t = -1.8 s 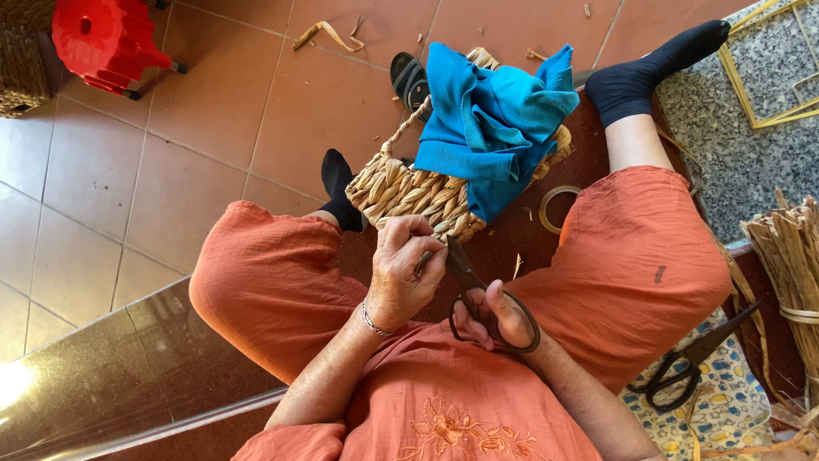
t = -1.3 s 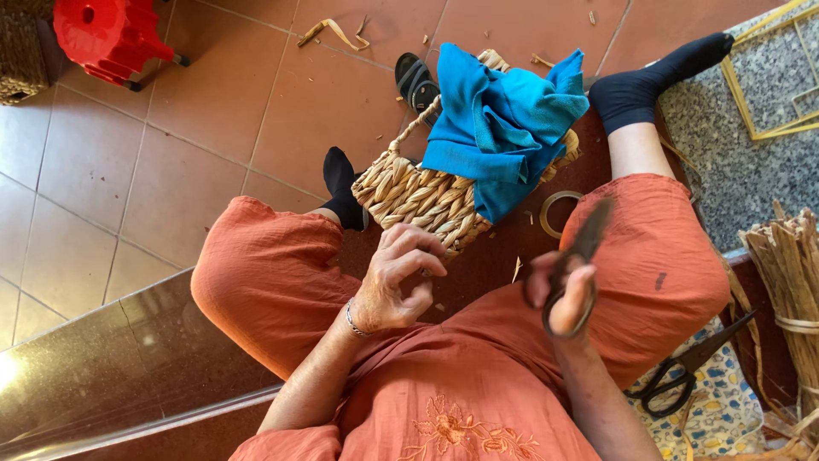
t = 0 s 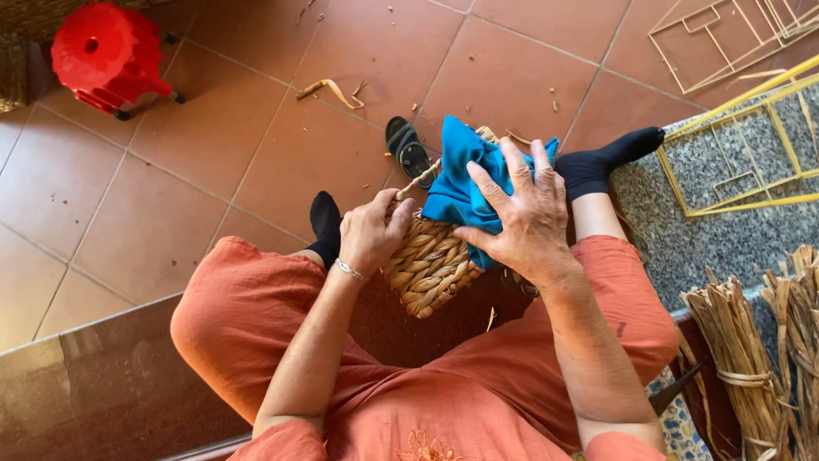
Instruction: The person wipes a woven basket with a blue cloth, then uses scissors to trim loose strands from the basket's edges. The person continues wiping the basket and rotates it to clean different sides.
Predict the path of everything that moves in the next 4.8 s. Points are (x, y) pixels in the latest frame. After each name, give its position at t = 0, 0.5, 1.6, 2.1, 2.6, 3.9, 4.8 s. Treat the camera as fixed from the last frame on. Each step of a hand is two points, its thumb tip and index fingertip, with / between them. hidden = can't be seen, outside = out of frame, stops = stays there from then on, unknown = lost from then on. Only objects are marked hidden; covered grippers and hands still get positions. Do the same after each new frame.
woven rectangular basket: (450, 230) (467, 216) (416, 284) (446, 235) (462, 224) (443, 230) (442, 224)
blue cloth: (480, 186) (424, 255) (532, 255) (540, 201) (409, 270) (433, 268) (433, 268)
dark metal scissors: (533, 263) (533, 263) (533, 263) (533, 263) (533, 263) (538, 246) (552, 248)
left hand: (409, 203)/(399, 193) (397, 190)/(391, 205) (398, 224)/(398, 237) (374, 244)/(376, 253) (376, 234)/(382, 255) (363, 228)/(362, 238) (528, 224)/(515, 207)
right hand: (461, 229)/(477, 167) (433, 277)/(420, 261) (533, 239)/(540, 227) (539, 218)/(550, 199) (427, 283)/(404, 277) (536, 261)/(552, 253) (540, 246)/(557, 243)

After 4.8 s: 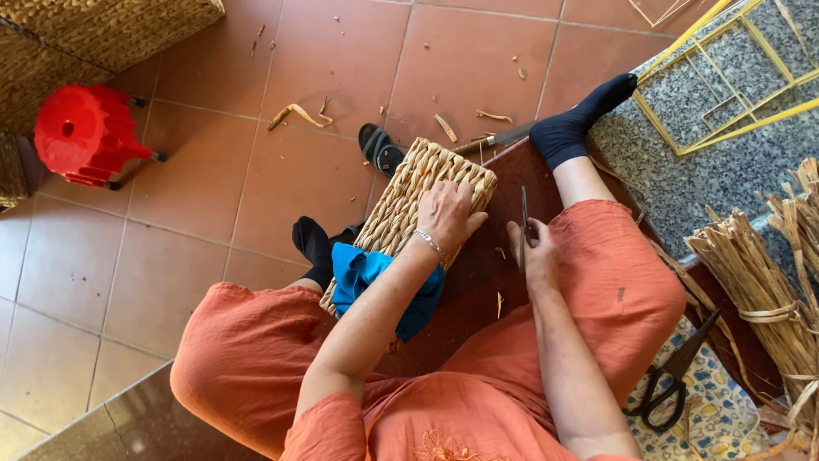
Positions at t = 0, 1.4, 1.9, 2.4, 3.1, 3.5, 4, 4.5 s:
woven rectangular basket: (404, 230) (414, 227) (414, 227) (416, 232) (421, 231) (409, 251) (423, 243) (424, 231)
blue cloth: (386, 288) (386, 288) (373, 285) (333, 284) (336, 321) (398, 194) (383, 242) (344, 347)
dark metal scissors: (525, 230) (515, 225) (518, 223) (506, 249) stops
left hand: (483, 214)/(467, 201) (424, 157)/(428, 129) (333, 258)/(312, 243) (294, 274)/(326, 281) (295, 277)/(321, 280) (295, 277)/(326, 280) (312, 274)/(329, 280) (312, 267)/(332, 276)
right hand: (510, 231)/(530, 224) (501, 229)/(519, 220) (497, 231)/(517, 223) (352, 288)/(333, 282) (354, 345)/(341, 337) (410, 213)/(404, 201) (406, 250)/(397, 249) (363, 372)/(349, 362)

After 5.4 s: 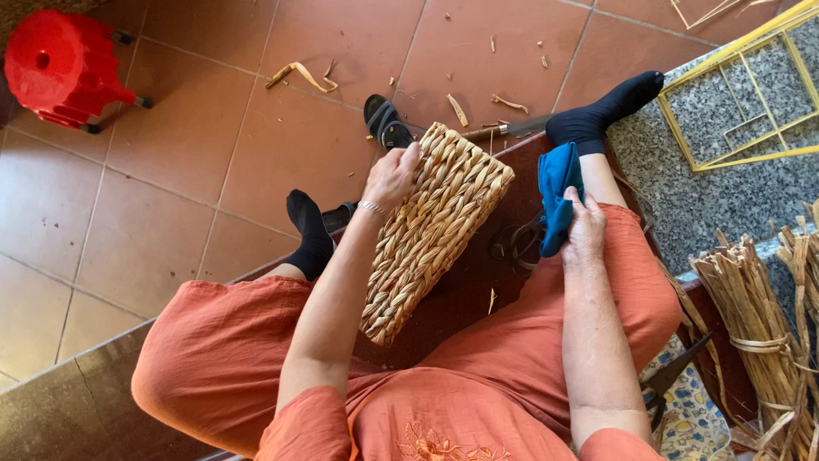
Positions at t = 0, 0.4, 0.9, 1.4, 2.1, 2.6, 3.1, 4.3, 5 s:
woven rectangular basket: (429, 233) (442, 233) (457, 195) (454, 218) (447, 206) (468, 204) (456, 220) (442, 238) (429, 222)
blue cloth: (559, 192) (568, 187) (539, 182) (376, 333) (373, 323) (412, 271) (539, 190) (538, 253) (503, 227)
left hand: (414, 145)/(409, 158) (427, 168)/(423, 190) (358, 236)/(378, 230) (355, 244)/(374, 242) (348, 239)/(363, 248) (369, 220)/(383, 224) (395, 213)/(396, 221) (349, 290)/(351, 245) (349, 292)/(349, 252)
right hand: (571, 188)/(565, 182) (581, 187)/(578, 176) (529, 227)/(545, 206) (406, 366)/(381, 352) (394, 362)/(370, 345) (429, 324)/(414, 304) (554, 228)/(566, 208) (539, 258)/(539, 248) (491, 239)/(500, 221)

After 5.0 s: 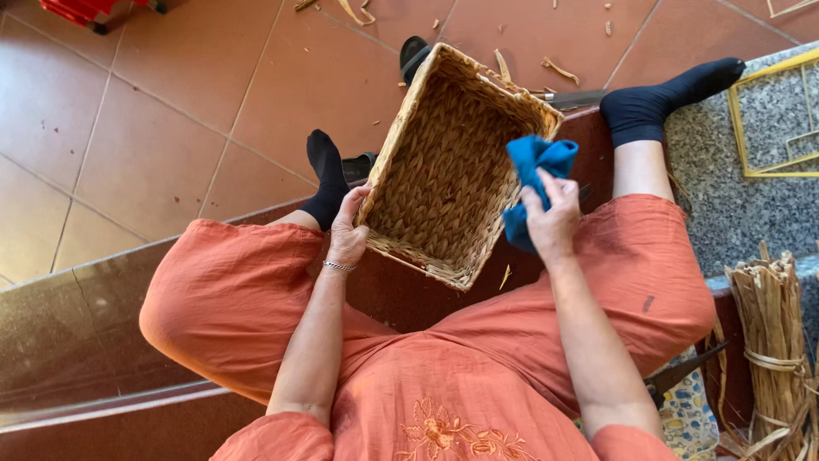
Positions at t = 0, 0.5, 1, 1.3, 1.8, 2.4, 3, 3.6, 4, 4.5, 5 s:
woven rectangular basket: (454, 166) (443, 173) (445, 166) (446, 166) (442, 173) (411, 171) (417, 168) (449, 157) (449, 171) (452, 166) (455, 172)
blue cloth: (537, 179) (507, 261) (505, 204) (500, 252) (596, 164) outside (729, 343) stops
dark metal scissors: (558, 209) (558, 209) (558, 209) (558, 209) (558, 209) (558, 209) (558, 209) (556, 200) (571, 173) (428, 246) (414, 251)
left hand: (366, 229)/(370, 187) (367, 220)/(358, 201) (365, 218)/(356, 204) (366, 217)/(337, 193) (368, 220)/(354, 209) (362, 207)/(359, 199) (365, 205)/(360, 196) (397, 210)/(399, 207) (377, 245)/(381, 242) (375, 246)/(382, 242) (384, 241)/(389, 237)
right hand: (526, 189)/(539, 171) (504, 257)/(506, 239) (493, 221)/(496, 195) (491, 264)/(486, 243) (599, 163)/(610, 143) outside (637, 210)/(637, 204) (529, 217)/(550, 209) (553, 195)/(576, 175) (423, 264)/(433, 230) (408, 267)/(418, 240)

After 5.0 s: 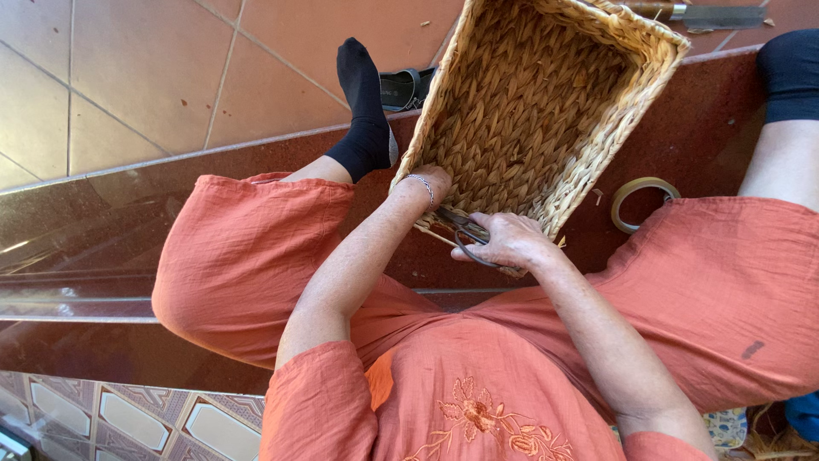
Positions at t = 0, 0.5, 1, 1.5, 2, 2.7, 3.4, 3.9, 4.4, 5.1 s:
woven rectangular basket: (535, 122) (535, 125) (536, 123) (538, 121) (534, 121) (517, 140) (518, 139) (526, 159) (574, 221) (523, 174)
dark metal scissors: (466, 230) (463, 230) (457, 229) (459, 228) (463, 226) (554, 252) (664, 239) (672, 231) (692, 219) (711, 209)
left hand: (431, 197)/(437, 190) (423, 207)/(431, 196) (427, 203)/(437, 192) (429, 202)/(435, 195) (433, 201)/(434, 195) (478, 194)/(478, 176) (476, 269)/(467, 256) (533, 210)/(504, 215) (436, 155)/(462, 191) (372, 130)/(400, 116)
right hand: (456, 259)/(472, 216) (449, 266)/(473, 229) (443, 259)/(467, 226) (446, 241)/(462, 229) (452, 241)/(467, 216) (543, 266)/(544, 231) (657, 231)/(651, 245) (663, 223)/(661, 231) (677, 212)/(674, 210) (688, 205)/(711, 195)

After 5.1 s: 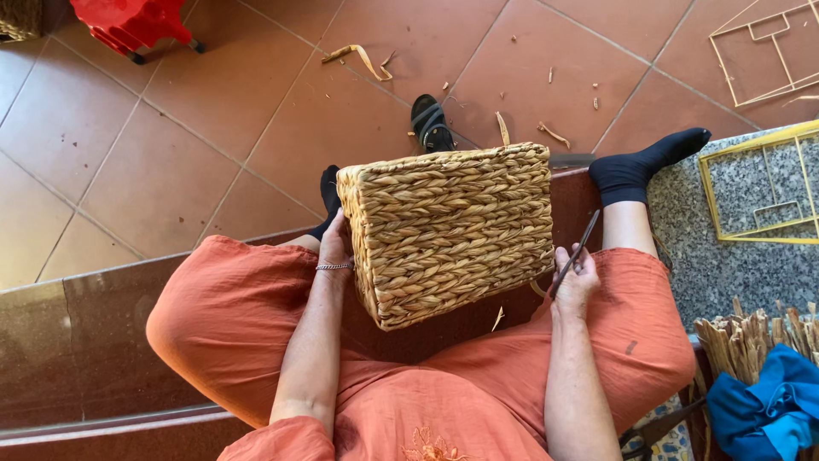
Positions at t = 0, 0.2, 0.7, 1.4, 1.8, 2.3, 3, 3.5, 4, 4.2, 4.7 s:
woven rectangular basket: (448, 233) (447, 243) (456, 255) (467, 227) (472, 233) (470, 230) (464, 234) (464, 234) (468, 218) (470, 207) (474, 203)
dark metal scissors: (575, 254) (578, 248) (586, 245) (594, 256) (612, 265) (570, 271) (513, 225) (602, 231) (601, 241) (594, 235) (593, 221)
left hand: (340, 208)/(359, 202) (338, 215)/(358, 210) (341, 217)/(361, 211) (348, 211)/(378, 213) (362, 212)/(356, 198) (478, 188)/(476, 179) (419, 169)/(415, 177) (343, 224)/(336, 218) (380, 225)/(362, 212) (374, 207)/(364, 205) (383, 263)/(370, 223)
right hand: (559, 251)/(572, 245) (566, 246)/(579, 239) (579, 245)/(582, 232) (585, 256)/(593, 243) (606, 258)/(617, 245) (548, 276)/(577, 245) (490, 241)/(511, 202) (582, 224)/(606, 212) (592, 234)/(598, 222) (580, 234)/(595, 216) (593, 226)/(588, 207)

